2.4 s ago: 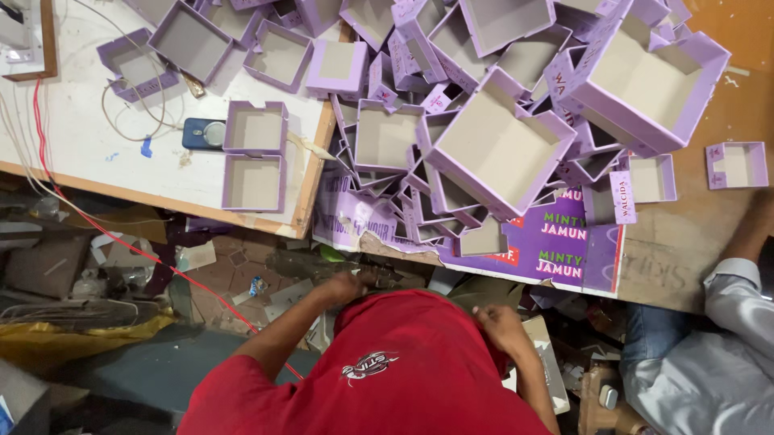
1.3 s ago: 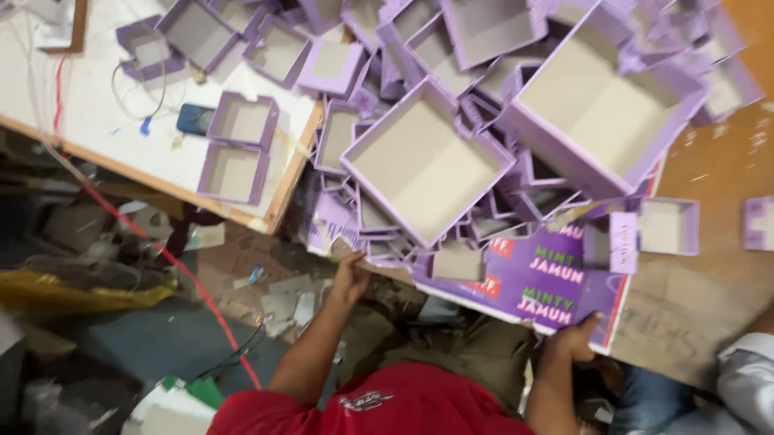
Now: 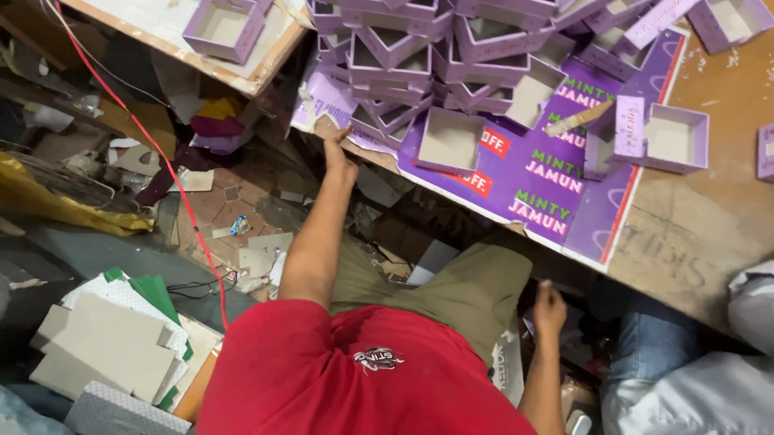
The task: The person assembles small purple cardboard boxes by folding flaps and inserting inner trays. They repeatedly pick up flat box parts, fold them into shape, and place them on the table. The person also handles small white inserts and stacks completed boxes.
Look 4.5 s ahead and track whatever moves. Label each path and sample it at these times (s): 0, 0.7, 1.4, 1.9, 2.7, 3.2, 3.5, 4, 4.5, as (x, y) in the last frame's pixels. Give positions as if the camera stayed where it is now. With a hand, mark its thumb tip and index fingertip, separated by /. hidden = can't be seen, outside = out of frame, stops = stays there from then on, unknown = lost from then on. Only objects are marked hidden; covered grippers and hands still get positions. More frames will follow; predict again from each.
left hand: (347, 126)/(353, 123) (286, 117)/(303, 138) (294, 99)/(299, 131) (299, 99)/(306, 126) (301, 115)/(309, 142) (302, 109)/(316, 136) (301, 119)/(312, 134) (297, 119)/(314, 130) (307, 126)/(324, 129)
right hand: (545, 272)/(539, 276) (489, 314)/(495, 327) outside outside outside outside/(768, 265) (718, 283)/(689, 285) (584, 308)/(563, 306) (541, 313)/(523, 313)

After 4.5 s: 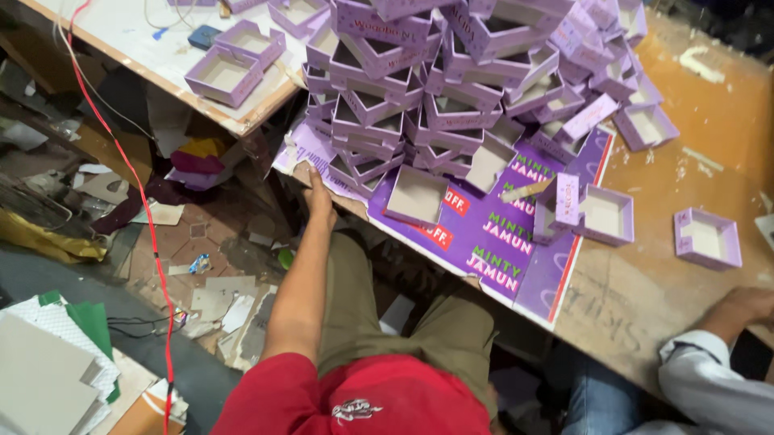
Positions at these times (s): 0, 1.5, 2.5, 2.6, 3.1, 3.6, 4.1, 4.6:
left hand: (313, 169)/(325, 173) (317, 164)/(325, 166) (319, 161)/(327, 164) (319, 161)/(325, 161) (317, 149)/(326, 154) (316, 148)/(327, 152) (311, 145)/(322, 151) (301, 146)/(307, 150)
right hand: (523, 355)/(504, 357) (448, 312)/(482, 302) (448, 313)/(482, 300) (448, 314)/(483, 299) (442, 318)/(480, 302) (447, 322)/(489, 311) (450, 323)/(488, 315) (543, 249)/(554, 242)

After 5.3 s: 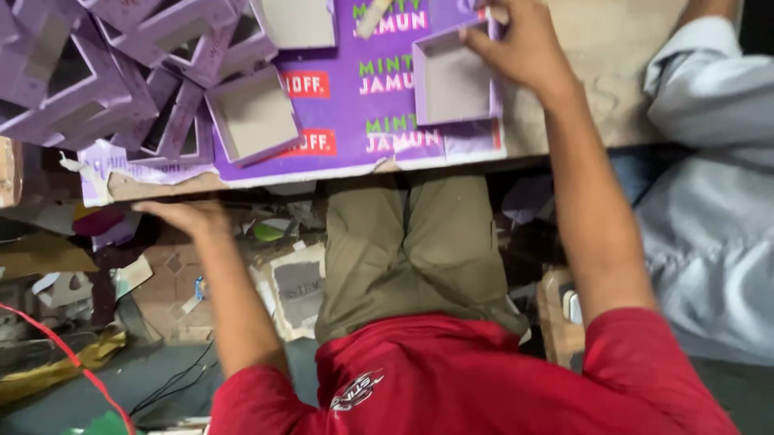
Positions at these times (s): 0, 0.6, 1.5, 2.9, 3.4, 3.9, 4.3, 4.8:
small purple cardboard box: (457, 75) (469, 68) (433, 94) hidden (419, 72) (418, 82) stops
flat wooden stick: (375, 13) (384, 45) (395, 86) (411, 109) (400, 93) (389, 76) (406, 106) (406, 123)
left hand: (131, 212)/(152, 177) (400, 1)/outside (370, 124)/(373, 92) (382, 140)/(399, 101) (368, 86)/(377, 43) (377, 106)/(394, 71) (378, 132)/(404, 97) (385, 131)/(398, 105)
right hand: (464, 38)/(475, 5) (508, 66)/(508, 19) (465, 57)/(441, 11) unknown

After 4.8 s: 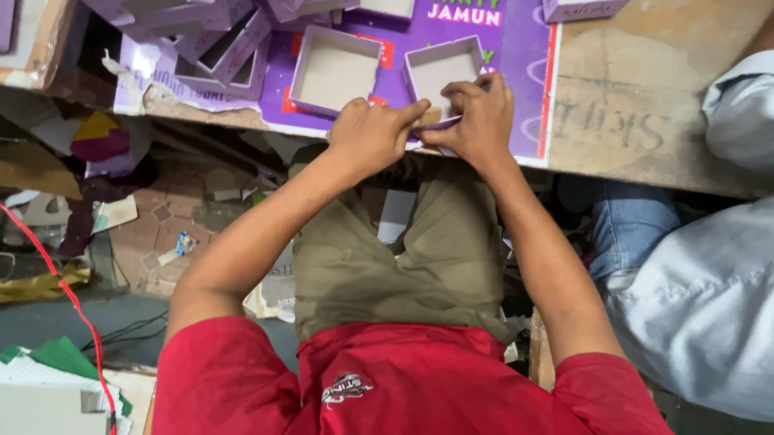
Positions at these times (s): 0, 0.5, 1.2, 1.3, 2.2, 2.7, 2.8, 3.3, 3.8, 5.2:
small purple cardboard box: (446, 81) (453, 74) (459, 102) (459, 96) (463, 86) (452, 83) (433, 86) (359, 67) (329, 68) (321, 70)
small purple cardboard box: (335, 71) (335, 71) (335, 71) (335, 71) (335, 71) (335, 71) (335, 71) (251, 82) (279, 119) (247, 144)
flat wooden stick: (428, 116) (416, 20) (469, 40) (473, 53) (366, 52) (344, 109) (349, 113) (305, 111) (287, 102) (271, 102)
left hand: (406, 123)/(424, 100) (400, 43)/(412, 5) (458, 53)/(473, 26) (455, 66)/(475, 39) (370, 65)/(352, 24) (331, 121)/(331, 99) (333, 125)/(335, 100) (314, 111)/(303, 98) (306, 108)/(293, 98) (288, 114)/(298, 118)
right hand: (424, 131)/(454, 120) (428, 120)/(443, 111) (476, 109)/(459, 93) (478, 109)/(460, 93) (432, 127)/(439, 108) (416, 127)/(422, 112) (407, 130)/(412, 113) (364, 133)/(358, 111) (334, 132)/(326, 108) (309, 156)/(313, 109)

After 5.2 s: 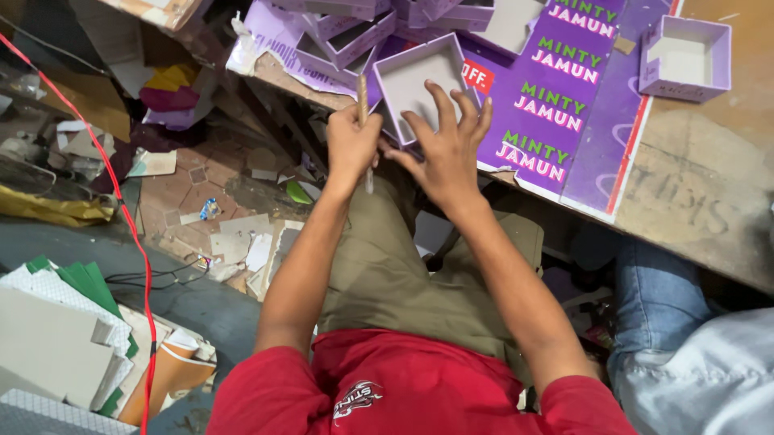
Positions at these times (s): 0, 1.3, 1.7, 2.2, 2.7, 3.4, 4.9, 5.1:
small purple cardboard box: (686, 58) (686, 58) (703, 46) (725, 82) (721, 88) (712, 100) (621, 142) (591, 137)
flat wooden stick: (363, 103) (152, 53) (239, 185) (288, 265) (319, 266) (315, 235) (372, 229) (414, 213)
left hand: (376, 117)/(382, 123) (169, 49)/(153, 33) (248, 184)/(244, 187) (294, 274)/(284, 266) (322, 273)/(315, 265) (322, 239)/(314, 241) (374, 231)/(365, 234) (414, 222)/(408, 214)
right hand: (388, 160)/(406, 118) (560, 235)/(569, 228) (629, 68)/(714, 29) (668, 107)/(684, 102) (665, 107)/(681, 105) (677, 114)/(682, 112) (634, 158)/(666, 97) (605, 150)/(615, 88)

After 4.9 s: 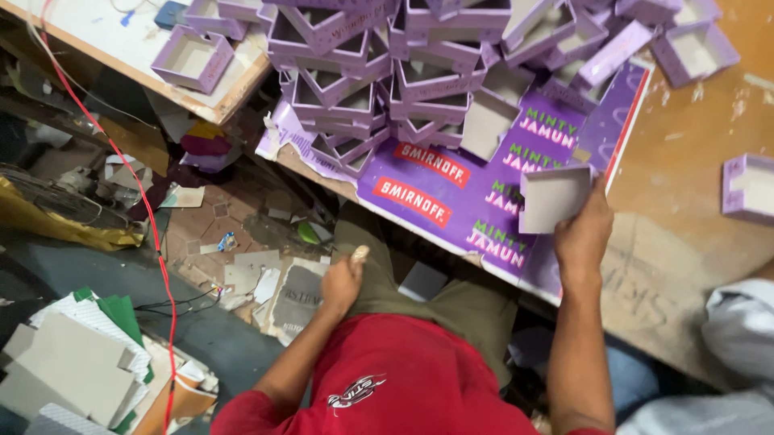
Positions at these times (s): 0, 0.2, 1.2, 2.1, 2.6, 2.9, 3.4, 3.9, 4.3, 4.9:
small purple cardboard box: (556, 199) (534, 195) (515, 154) (527, 163) (524, 166) (522, 166) (519, 181) (531, 186) (533, 183) (527, 186)
flat wooden stick: (359, 257) (397, 245) (466, 209) (492, 184) (485, 172) (497, 199) (479, 159) (494, 163) (512, 226) (484, 155)
left hand: (361, 259)/(353, 261) (397, 253)/(392, 245) (463, 221)/(469, 196) (479, 196)/(494, 178) (474, 186)/(483, 170) (479, 202)/(497, 184) (450, 179)/(476, 153) (474, 172)/(499, 155) (479, 237)/(505, 219) (477, 160)/(488, 142)
right hand: (573, 215)/(595, 171) (552, 207)/(558, 160) (542, 160)/(543, 138) (519, 195)/(548, 179) (521, 200)/(544, 178) (522, 200)/(546, 179) (489, 216)/(526, 197) (482, 218)/(513, 221) stops

